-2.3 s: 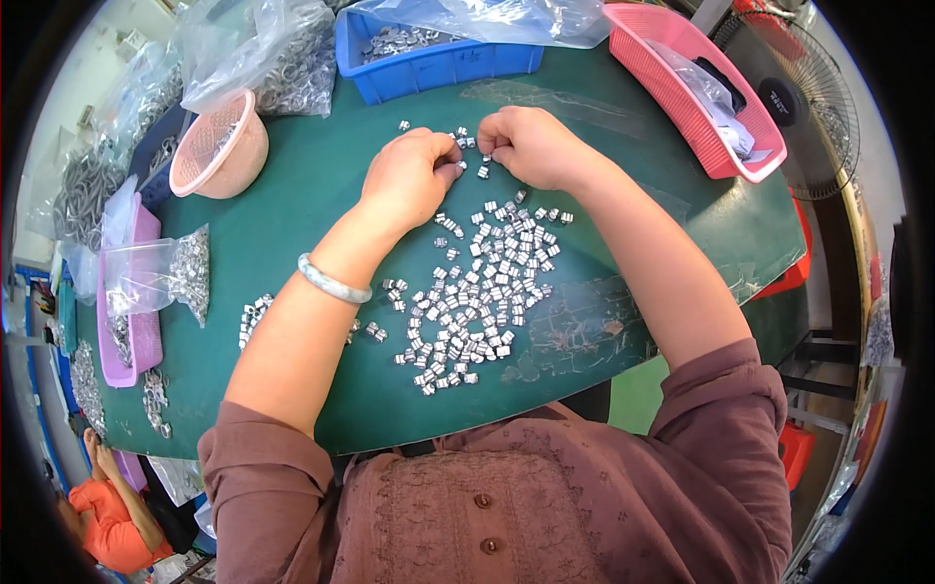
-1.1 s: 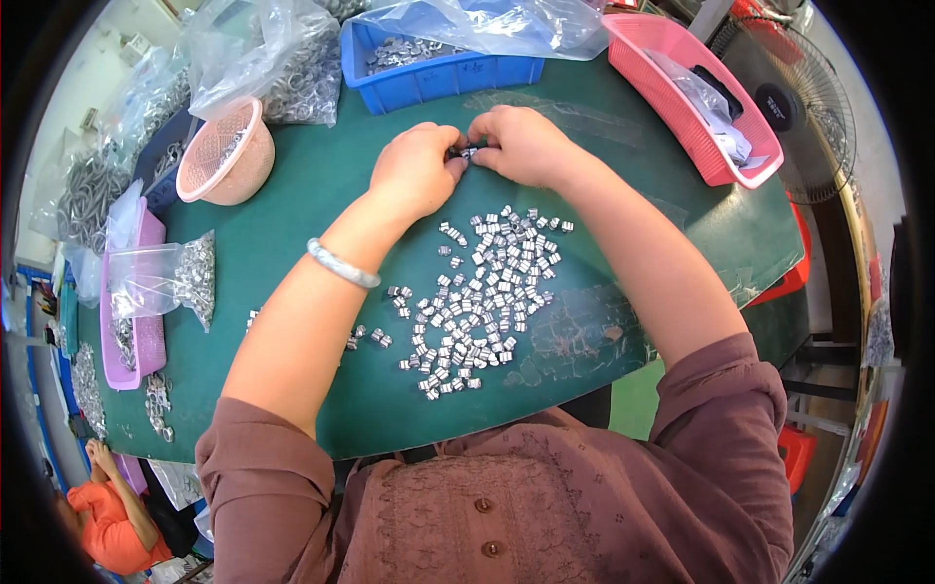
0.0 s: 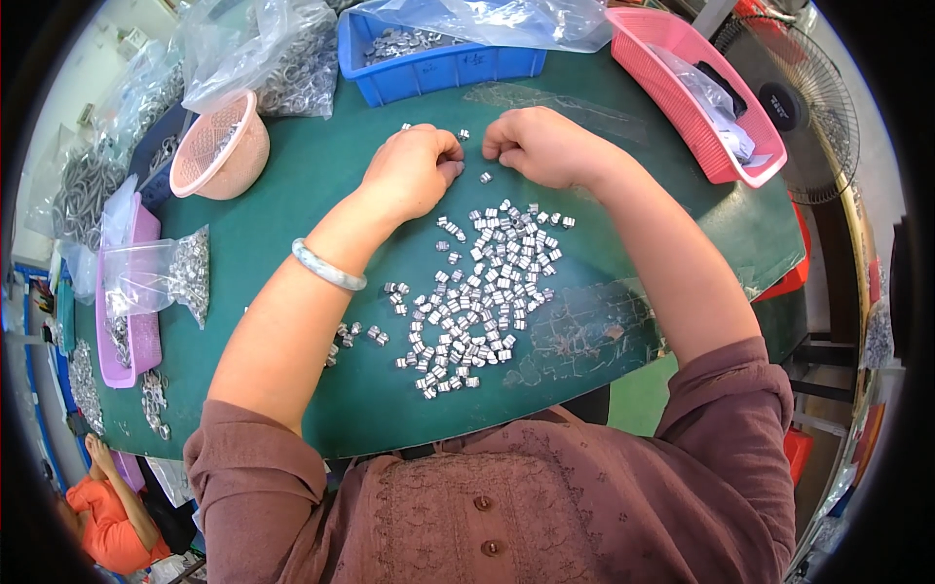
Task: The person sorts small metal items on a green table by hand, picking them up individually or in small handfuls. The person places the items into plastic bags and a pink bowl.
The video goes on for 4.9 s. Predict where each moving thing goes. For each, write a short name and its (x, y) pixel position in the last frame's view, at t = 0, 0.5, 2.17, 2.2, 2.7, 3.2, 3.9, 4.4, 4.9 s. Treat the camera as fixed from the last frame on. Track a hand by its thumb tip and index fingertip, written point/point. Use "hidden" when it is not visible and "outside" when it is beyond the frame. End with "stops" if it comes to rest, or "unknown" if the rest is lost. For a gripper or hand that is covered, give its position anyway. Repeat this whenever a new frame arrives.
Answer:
large pile of small silver metal pieces: (484, 299) (484, 299) (484, 299) (484, 299) (484, 299) (484, 299) (484, 299) (460, 305) (387, 320)
smaller pile of small silver metal pieces: (340, 340) (340, 340) (340, 340) (340, 340) (340, 340) (340, 340) (340, 340) (281, 364) (316, 364)
left hand: (453, 167)/(452, 156) (450, 173)/(449, 163) (445, 174)/(445, 165) (433, 162)/(434, 150) (442, 150)/(428, 150) (409, 193)/(400, 193) (418, 232)/(428, 216) (325, 392)/(271, 293) (374, 353)/(331, 266)
right hand: (500, 167)/(491, 158) (487, 178)/(481, 170) (480, 135)/(473, 126) (475, 134)/(466, 126) (464, 137)/(460, 130) (456, 159)/(450, 152) (472, 210)/(464, 202) (491, 344)/(448, 244) (404, 361)/(360, 283)

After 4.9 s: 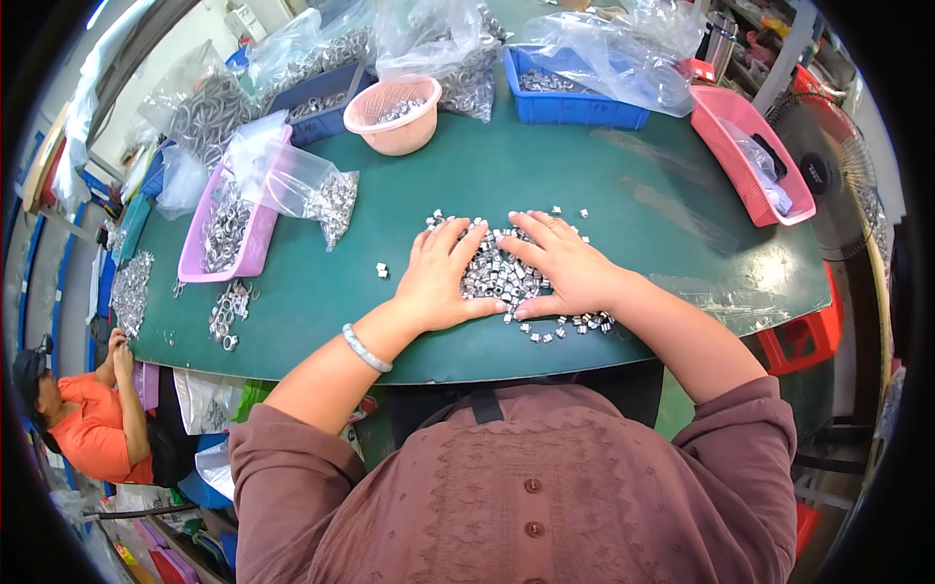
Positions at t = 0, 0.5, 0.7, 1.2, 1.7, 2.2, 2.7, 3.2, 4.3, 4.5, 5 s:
small clear plastic bag of metal pieces: (318, 194) (318, 194) (318, 194) (330, 199) (373, 204) (379, 201) (374, 203) (380, 199) stops
large pile of small silver metal pieces: (519, 274) (495, 267) (472, 273) (484, 265) stops
left hand: (493, 307)/(480, 225) (499, 289)/(485, 219) (445, 236)/(419, 186) (308, 173)/(311, 165) (426, 245)/(430, 231) (401, 213)/(390, 219) (394, 231)/(393, 223) (364, 209)/(365, 205) (388, 222)/(389, 214) (391, 222)/(390, 216) (398, 227)/(397, 219)
right hand: (520, 316)/(502, 243) (509, 308)/(491, 240) (492, 319)/(468, 240) (472, 289)/(460, 258) (474, 270)/(461, 248) (466, 232)/(456, 222) (383, 189)/(381, 189) (387, 168)/(396, 173) (435, 294)/(436, 283) (438, 290)/(436, 279) (440, 262)/(443, 257)

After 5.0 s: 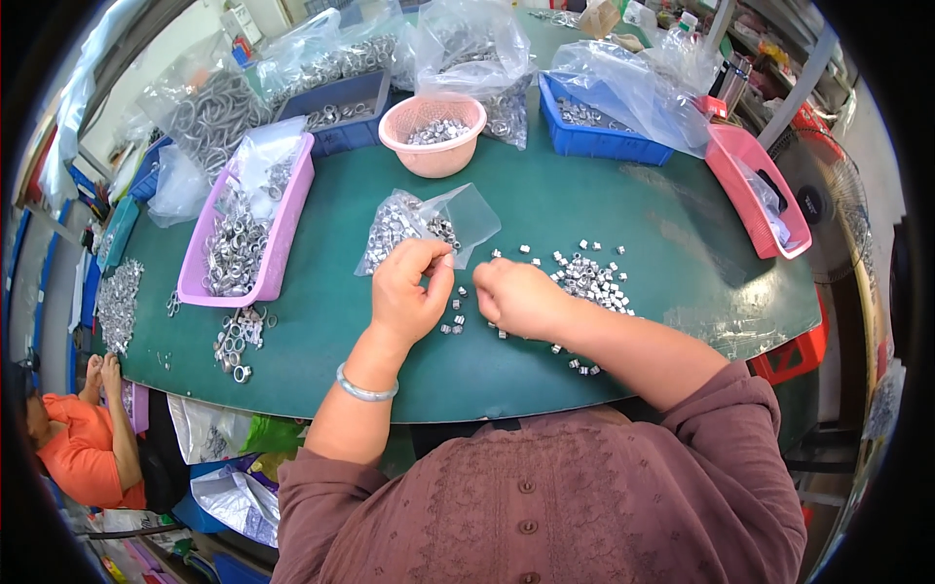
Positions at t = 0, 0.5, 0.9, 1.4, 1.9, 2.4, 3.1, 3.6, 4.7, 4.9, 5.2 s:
large pile of small silver metal pieces: (587, 286) (587, 286) (587, 286) (565, 304) (553, 308) (550, 301) (573, 301) (573, 301) (555, 297) (553, 291) (534, 276)
left hand: (446, 258)/(446, 250) (443, 252)/(443, 248) (444, 252)/(447, 244) (519, 381)/(515, 285) (550, 338)/(545, 264) (552, 324)/(546, 264) (558, 328)/(558, 274) (559, 330)/(552, 271) (537, 265)/(543, 247) (542, 273)/(541, 250) (508, 275)/(514, 243)
right hand: (481, 293)/(483, 288) (413, 210)/(412, 209) (425, 200)/(429, 206) (597, 377)/(585, 284) (554, 323)/(545, 281) (560, 304)/(548, 275) (437, 213)/(437, 212) (455, 231)/(447, 209) (531, 319)/(527, 286) (534, 309)/(533, 285) (547, 286)/(544, 276)

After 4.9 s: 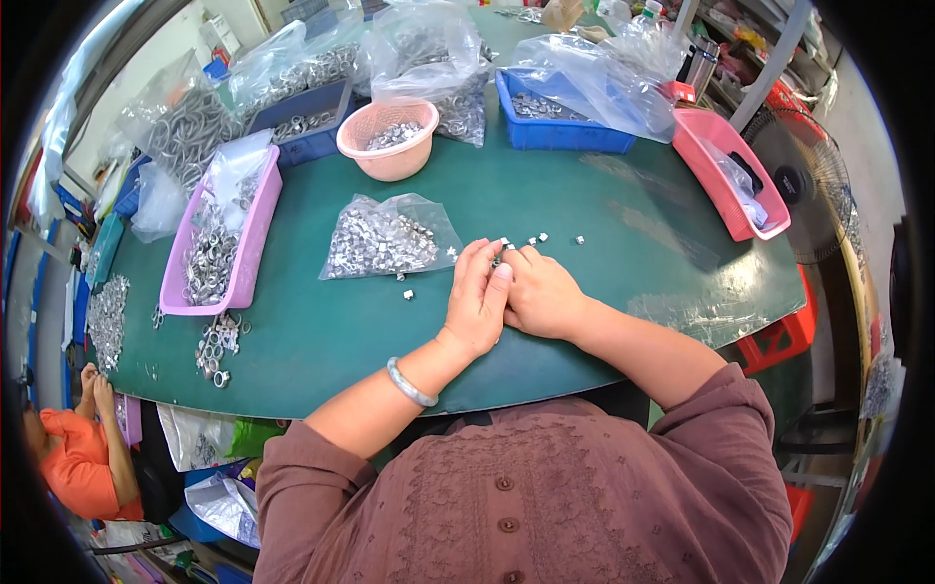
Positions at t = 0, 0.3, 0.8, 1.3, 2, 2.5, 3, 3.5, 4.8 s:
large pile of small silver metal pieces: (511, 285) (490, 271) (511, 283) (511, 283) (504, 274) (533, 306) (533, 294) (535, 288) (539, 304)
left hand: (499, 268)/(500, 245) (465, 272)/(470, 240) (440, 276)/(446, 260) (435, 264)/(442, 253) (505, 340)/(471, 245) (531, 331)/(524, 265) (524, 308)/(513, 284) (527, 303)/(520, 288) (529, 301)/(522, 293)
right hand: (497, 304)/(495, 280) (508, 281)/(506, 271) (430, 237)/(425, 232) (403, 233)/(402, 222) (509, 306)/(497, 241) (538, 349)/(523, 271) (537, 302)/(534, 280) (543, 290)/(548, 283) (403, 227)/(411, 220)

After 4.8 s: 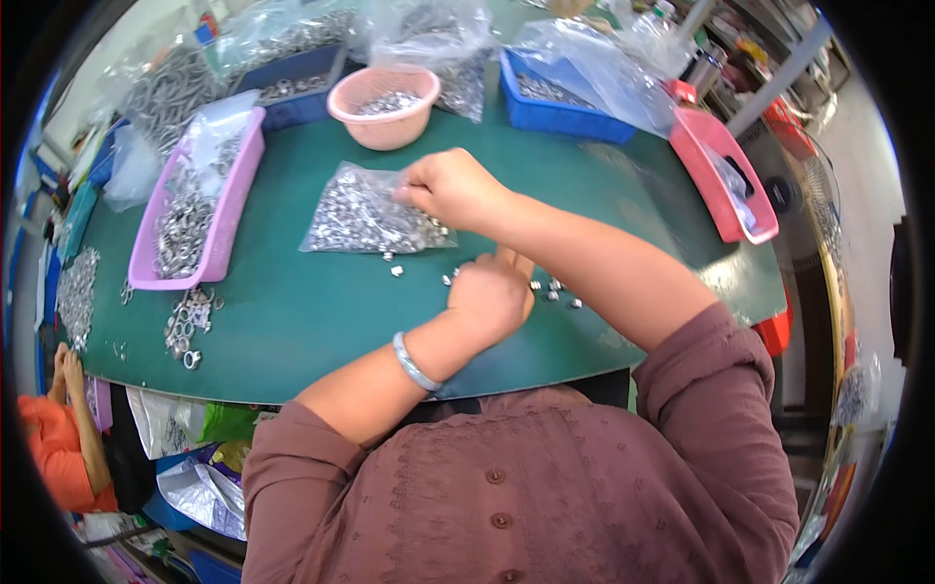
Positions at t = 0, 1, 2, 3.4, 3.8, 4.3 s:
small clear plastic bag of metal pieces: (370, 213) (370, 213) (370, 213) (353, 195) (311, 193) (249, 189)
large pile of small silver metal pieces: (535, 288) (518, 270) (490, 286) stops
left hand: (522, 284)/(515, 275) (508, 257)/(496, 254) (406, 208)/(403, 202) (330, 161)/(346, 156) (260, 154)/(266, 147) (176, 176)/(177, 172)
right hand: (397, 197)/(405, 190) (512, 301)/(509, 250) (511, 273)/(525, 267) (327, 128)/(340, 135) (298, 182)/(314, 169) (243, 128)/(233, 131)

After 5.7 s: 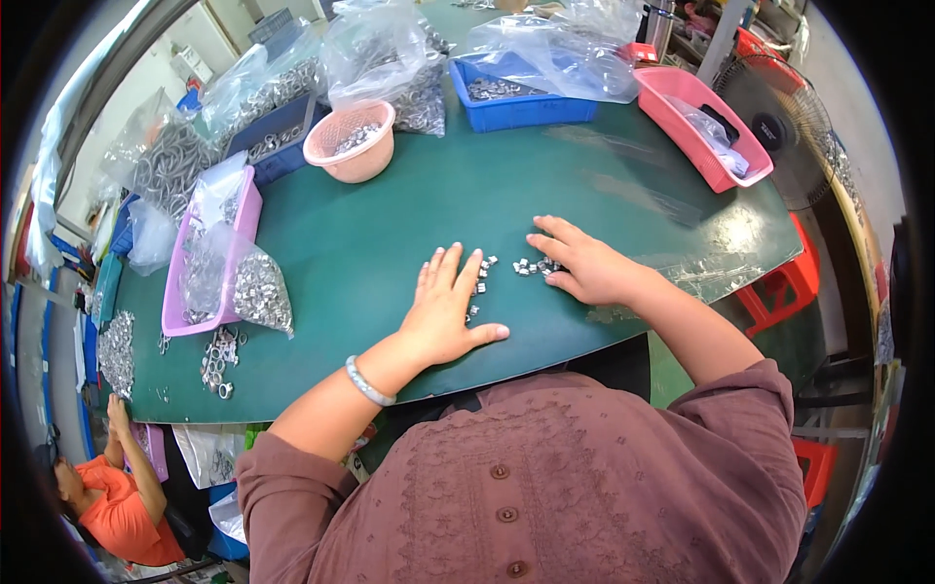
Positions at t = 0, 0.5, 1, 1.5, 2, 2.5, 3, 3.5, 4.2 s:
large pile of small silver metal pieces: (508, 272) (507, 269) (505, 267) (434, 243) (461, 239) (448, 241) (462, 247) (398, 255) (422, 270)
left hand: (499, 330)/(472, 250) (498, 272)/(491, 267) (493, 254)/(474, 262) (409, 199)/(426, 209) (438, 204)/(472, 206) (433, 209)/(457, 211) (449, 211)/(476, 215) (380, 223)/(402, 223) (407, 233)/(429, 234)
right hand: (546, 280)/(527, 241) (527, 285)/(502, 261) (510, 273)/(518, 262) (516, 259)/(523, 251) (505, 219)/(513, 211) (535, 265)/(525, 246) (513, 242)/(498, 238) (457, 276)/(466, 244) (464, 258)/(453, 249)

